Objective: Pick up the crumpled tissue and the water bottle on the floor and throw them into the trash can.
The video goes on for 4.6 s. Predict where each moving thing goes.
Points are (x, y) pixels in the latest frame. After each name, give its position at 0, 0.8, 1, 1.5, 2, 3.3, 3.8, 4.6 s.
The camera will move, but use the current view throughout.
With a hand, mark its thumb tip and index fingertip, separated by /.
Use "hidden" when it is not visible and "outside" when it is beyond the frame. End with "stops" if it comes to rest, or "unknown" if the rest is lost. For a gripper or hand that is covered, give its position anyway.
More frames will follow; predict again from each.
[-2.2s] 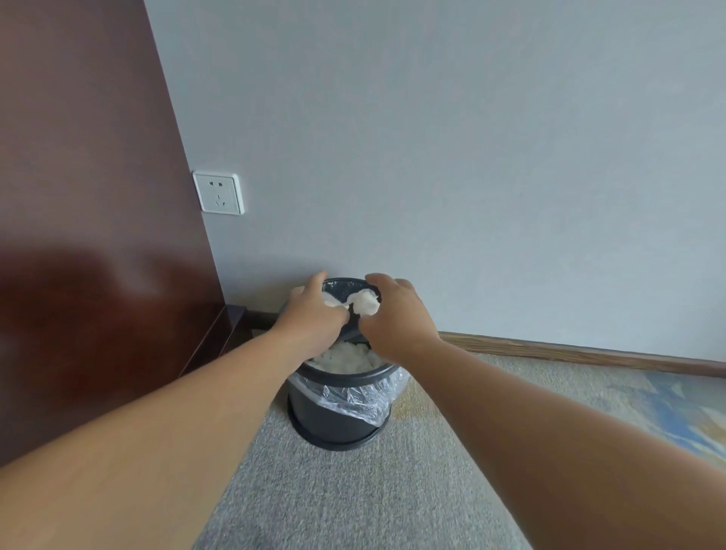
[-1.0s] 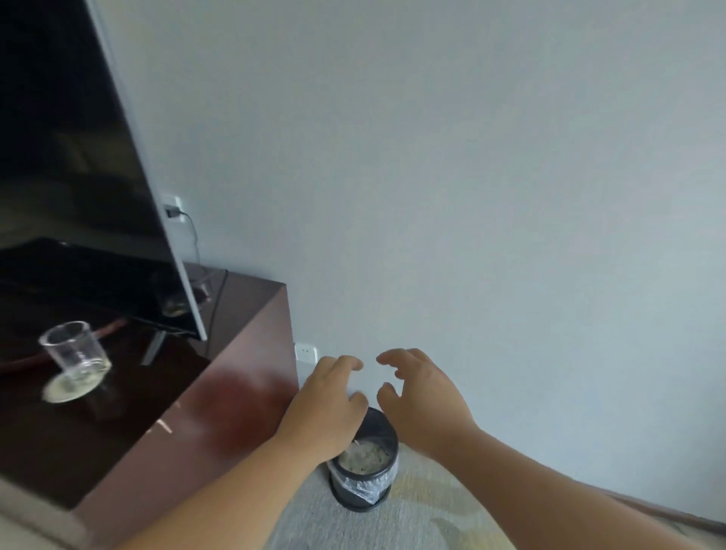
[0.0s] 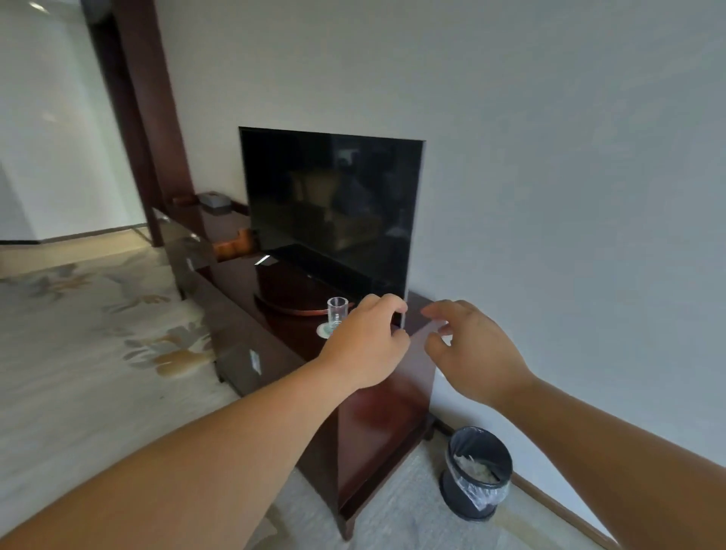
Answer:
left hand: (402, 324)/(407, 300) outside outside unknown
right hand: (430, 332)/(419, 305) (76, 430)/(48, 399) outside unknown

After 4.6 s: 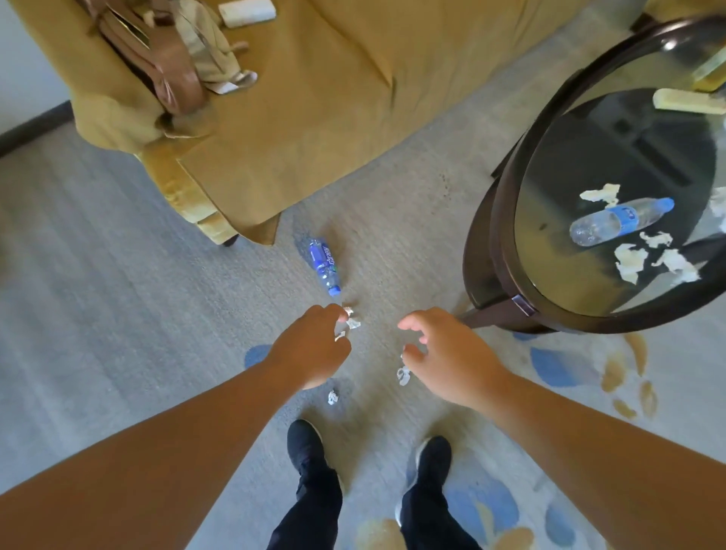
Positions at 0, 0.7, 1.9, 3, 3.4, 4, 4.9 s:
crumpled white tissue wad: (404, 374) (404, 374) (404, 374) (383, 353) (371, 337) (374, 334) (379, 332)
left hand: (345, 331)/(346, 311) (353, 377)/(350, 362) (361, 362)/(366, 360) (350, 342)/(357, 343) (338, 333)/(339, 329) (339, 339)/(343, 339) (340, 314)/(344, 316)
right hand: (403, 341)/(396, 318) (387, 361)/(384, 350) (393, 357)/(389, 346) (392, 351)/(383, 352) (371, 335)/(372, 338) (378, 334)/(369, 332) (377, 329)/(372, 331)

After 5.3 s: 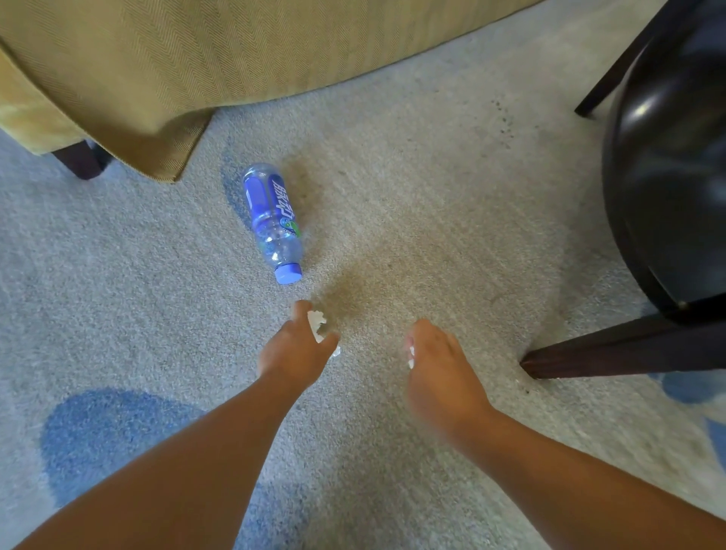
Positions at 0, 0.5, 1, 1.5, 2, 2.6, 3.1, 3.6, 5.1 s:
crumpled white tissue wad: (411, 357) (396, 358) (402, 326) (382, 312) (358, 247) (350, 235) (357, 193) hidden hidden
twisted white tissue: (319, 327) (330, 341) hidden hidden hidden hidden hidden hidden hidden
plastic bottle with dark blue label: (272, 221) (272, 221) (272, 221) (272, 221) (272, 221) (274, 227) (289, 235) hidden hidden
left hand: (333, 328)/(312, 309) (327, 338)/(325, 345) (398, 291)/(405, 290) (362, 264)/(376, 264) (296, 226)/(262, 204) (297, 213)/(238, 198) (309, 223)/(273, 196) unknown
right hand: (436, 368)/(406, 352) (418, 359)/(391, 342) (387, 335)/(373, 281) (381, 316)/(364, 304) (361, 259)/(344, 246) (354, 250)/(337, 233) (363, 221)/(339, 203) unknown

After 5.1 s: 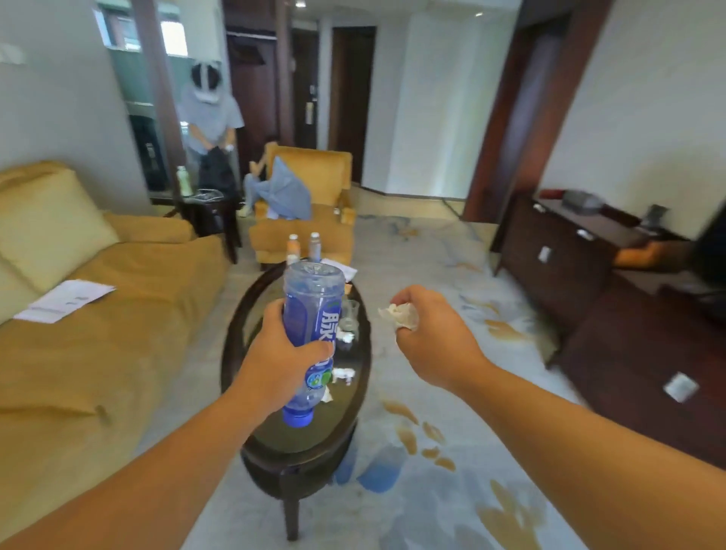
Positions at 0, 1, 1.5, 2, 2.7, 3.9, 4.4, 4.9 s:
crumpled white tissue wad: (400, 315) outside outside hidden hidden outside outside outside
plastic bottle with dark blue label: (310, 338) outside outside outside outside outside outside outside
left hand: (335, 350)/(306, 312) outside outside outside outside outside outside outside
right hand: (403, 324)/(391, 304) outside outside unknown

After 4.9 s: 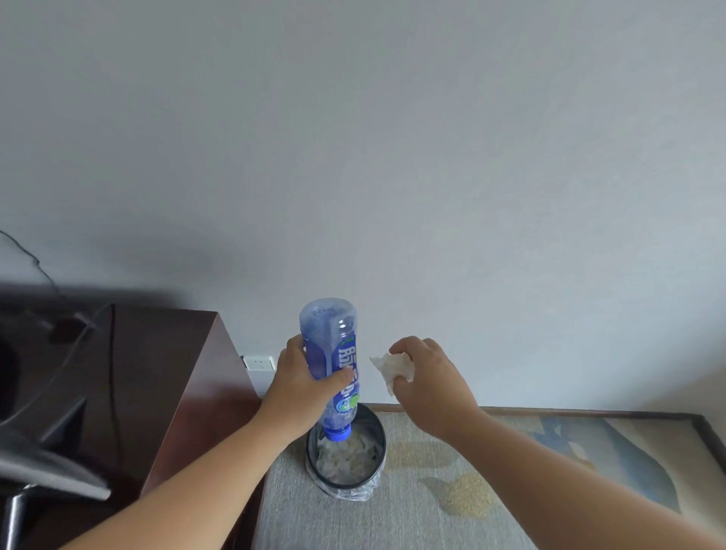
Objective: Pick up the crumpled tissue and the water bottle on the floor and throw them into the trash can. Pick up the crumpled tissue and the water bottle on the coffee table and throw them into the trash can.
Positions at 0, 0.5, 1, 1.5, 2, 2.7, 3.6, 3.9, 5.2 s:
crumpled white tissue wad: (394, 369) (372, 396) (363, 432) hidden hidden hidden hidden hidden hidden
plastic bottle with dark blue label: (332, 365) (333, 399) (330, 435) (341, 443) (341, 443) (341, 443) hidden hidden hidden
left hand: (349, 376)/(325, 354) (352, 413)/(332, 386) (344, 449)/(328, 433) (335, 431)/(313, 405) (334, 378)/(320, 353) (212, 458)/(176, 384) unknown
right hand: (399, 368)/(390, 345) (377, 396)/(369, 379) (368, 434)/(363, 419) (361, 412)/(357, 395) (360, 362)/(353, 340) (251, 446)/(242, 352) unknown

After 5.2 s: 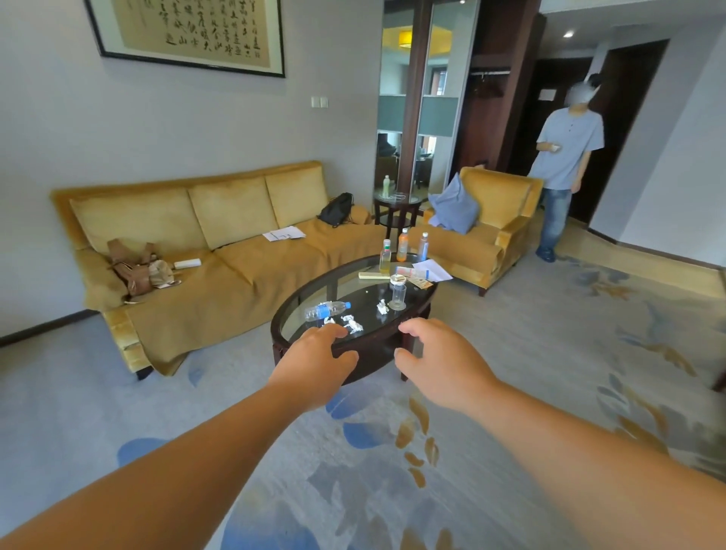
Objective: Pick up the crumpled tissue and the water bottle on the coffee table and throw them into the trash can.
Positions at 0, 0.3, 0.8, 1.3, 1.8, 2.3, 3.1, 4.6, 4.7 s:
crumpled white tissue: (382, 306) (382, 306) (382, 306) (382, 306) (382, 306) (382, 306) (382, 306) (353, 304) (352, 305)
left hand: (354, 346)/(347, 323) (352, 317)/(345, 300) (327, 264)/(327, 256) (343, 248)/(340, 243) (350, 240)/(346, 237) (343, 247)/(340, 247) (357, 288)/(354, 288) (340, 296)/(338, 294) (338, 296)/(336, 294)
right hand: (396, 344)/(398, 318) (381, 312)/(382, 297) (351, 263)/(355, 254) (364, 244)/(366, 240) (368, 237)/(368, 234) (357, 242)/(358, 242) (372, 286)/(372, 285) (356, 301)/(351, 300) (355, 301)/(349, 300)

